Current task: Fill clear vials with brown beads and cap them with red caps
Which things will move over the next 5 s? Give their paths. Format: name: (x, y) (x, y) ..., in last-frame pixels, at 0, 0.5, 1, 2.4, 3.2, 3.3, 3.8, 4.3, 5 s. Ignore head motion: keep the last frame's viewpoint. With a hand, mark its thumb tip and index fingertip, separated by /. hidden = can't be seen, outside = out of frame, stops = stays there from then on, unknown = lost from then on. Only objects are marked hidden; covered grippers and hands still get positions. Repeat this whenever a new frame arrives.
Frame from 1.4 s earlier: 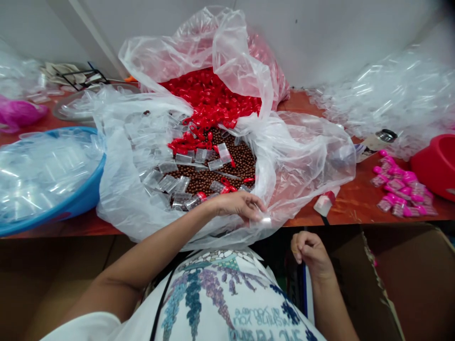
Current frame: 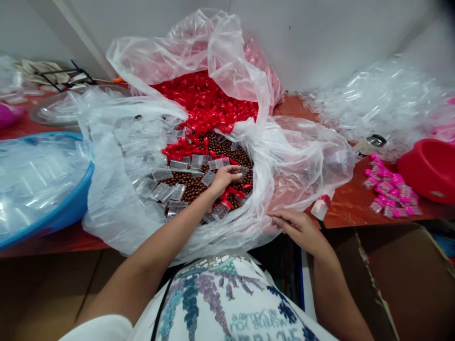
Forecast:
clear vial: (240, 172) (222, 181) (209, 186) (214, 190) (212, 201) (211, 202) (211, 202) (210, 204) (205, 205)
red cap: hidden hidden hidden (219, 180) (211, 191) (210, 191) (209, 189) (210, 193) (205, 192)
left hand: (245, 176)/(242, 169) (222, 187)/(221, 177) (208, 193)/(207, 181) (211, 197)/(214, 184) (205, 183)/(221, 192) (207, 182)/(222, 192) (206, 185)/(219, 182) (202, 181)/(223, 187) (194, 179)/(218, 188)
right hand: (276, 221)/(267, 216) (248, 174)/(240, 170) (226, 164)/(227, 160) (226, 187)/(219, 176) (209, 212)/(210, 185) (209, 215)/(209, 187) (216, 211)/(222, 184) (210, 216)/(215, 182) (232, 179)/(231, 178)

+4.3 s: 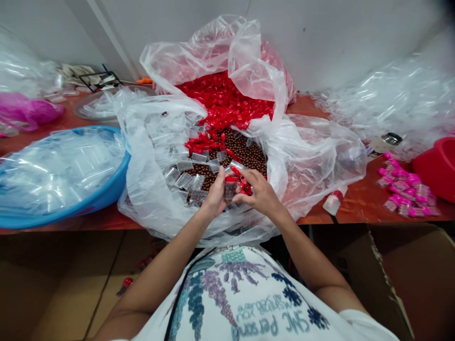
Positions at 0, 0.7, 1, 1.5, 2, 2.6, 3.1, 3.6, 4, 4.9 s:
clear vial: (230, 190) (225, 191) (230, 193) (228, 190) (232, 193) (242, 193) (240, 199) stops
red cap: (231, 179) (226, 178) (231, 181) (230, 177) (234, 182) (243, 182) (248, 194) stops
clear vial: hidden hidden hidden hidden (225, 173) (226, 173) (213, 179) (232, 174) (228, 170) (232, 177)
left hand: (225, 168)/(242, 174) (218, 166)/(238, 176) (223, 167)/(241, 181) (219, 164)/(240, 175) (234, 174)/(238, 185) (224, 173)/(226, 169) (213, 183)/(217, 175) (231, 181)/(235, 171) (234, 178)/(230, 168) (231, 182)/(231, 173)
right hand: (232, 200)/(236, 169) (248, 171)/(246, 171) (238, 170)/(236, 170) (247, 182)/(249, 178) (230, 203)/(233, 177) (238, 204)/(244, 178) (249, 179)/(243, 175) (252, 181)/(244, 177) (254, 176)/(247, 172) (251, 170)/(250, 160)

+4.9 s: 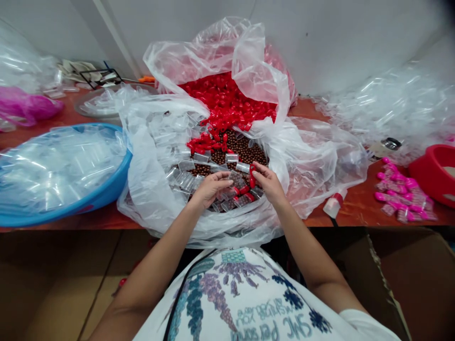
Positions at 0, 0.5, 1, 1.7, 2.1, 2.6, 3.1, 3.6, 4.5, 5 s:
clear vial: (235, 178) (239, 179) (238, 181) (238, 183) (237, 183) (234, 190) (231, 189) (236, 192) (231, 209) (231, 209)
red cap: (252, 170) (243, 170) (243, 173) (243, 176) (240, 176) (236, 181) (231, 177) (238, 180) (231, 200) (231, 200)
clear vial: hidden hidden hidden hidden hidden hidden hidden hidden (227, 169) (218, 182)
left hand: (234, 183)/(234, 174) (235, 184)/(237, 175) (237, 187)/(237, 176) (237, 187)/(238, 178) (237, 188)/(236, 177) (234, 172)/(244, 180) (228, 170)/(238, 169) (233, 168)/(248, 177) (230, 171)/(225, 162) (219, 184)/(221, 179)
right hand: (254, 171)/(252, 161) (246, 173)/(243, 163) (245, 180)/(244, 169) (247, 184)/(244, 173) (244, 187)/(239, 173) (233, 198)/(235, 175) (243, 193)/(245, 185) (233, 202)/(240, 175) (233, 226)/(233, 200) (249, 196)/(243, 189)

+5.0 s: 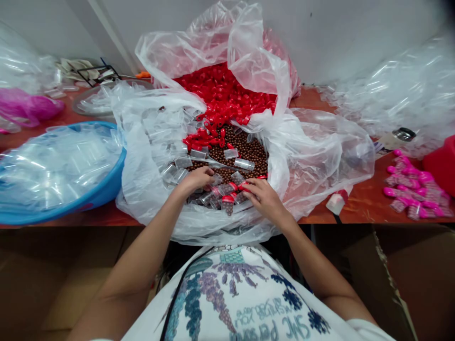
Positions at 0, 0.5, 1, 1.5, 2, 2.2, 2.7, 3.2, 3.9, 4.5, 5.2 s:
clear vial: (215, 179) (239, 174) (236, 167) (226, 170) (225, 172) (225, 173) (227, 175) (226, 174) (231, 177) (234, 178) (235, 182)
left hand: (216, 181)/(218, 176) (238, 175)/(236, 171) (235, 172)/(235, 164) (227, 179)/(229, 167) (225, 181)/(227, 170) (226, 181)/(227, 170) (227, 183)/(229, 173) (225, 182)/(227, 172) (229, 185)/(232, 175) (230, 188)/(234, 178) (233, 191)/(236, 182)
right hand: (246, 194)/(240, 186) (254, 191)/(245, 184) (266, 175)/(258, 171) (260, 178)/(254, 175) (263, 176)/(258, 174) (265, 175)/(258, 174) (263, 178)/(259, 179) (261, 180)/(259, 182) (252, 164)/(249, 165) (246, 164)/(243, 167) (253, 164)/(251, 157)

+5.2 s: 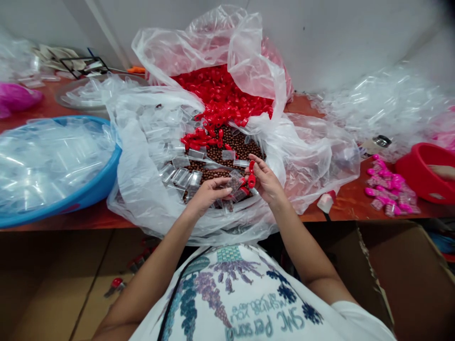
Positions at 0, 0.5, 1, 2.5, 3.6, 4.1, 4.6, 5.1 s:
clear vial: (235, 181) (235, 182) (235, 182) (238, 186) (230, 192) (224, 189) (216, 186) (208, 182)
red cap: (251, 168) (241, 175) (240, 176) (240, 175) (234, 181) (224, 177) (215, 192) (211, 182)
bunch of filled red-capped vials: hidden hidden hidden hidden hidden hidden (217, 202) (215, 187)
bunch of filled red-capped vials: hidden hidden hidden hidden hidden (239, 181) (239, 181) (230, 182)
left hand: (234, 190)/(236, 181) (235, 190)/(236, 180) (234, 188)/(236, 180) (234, 180)/(238, 177) (228, 170)/(240, 173) (221, 171)/(228, 168) (217, 198)/(214, 188) (216, 191)/(217, 173)
right hand: (254, 164)/(251, 157) (250, 173)/(256, 171) (247, 182)/(243, 174) (234, 197)/(241, 173) (228, 205)/(234, 175) (238, 194)/(239, 171) (242, 199)/(228, 183) (231, 186)/(223, 176)

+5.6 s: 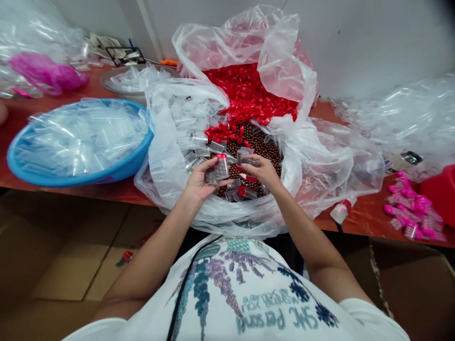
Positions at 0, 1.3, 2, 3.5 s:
bunch of filled red-capped vials: (214, 174) (143, 256) (143, 256) hidden
left hand: (219, 160)/(220, 158) (143, 229)/(133, 233) (94, 220)/(82, 216) (236, 180)/(241, 172)
right hand: (242, 166)/(240, 161) (249, 180)/(244, 170) (238, 195)/(231, 189) (264, 191)/(258, 187)

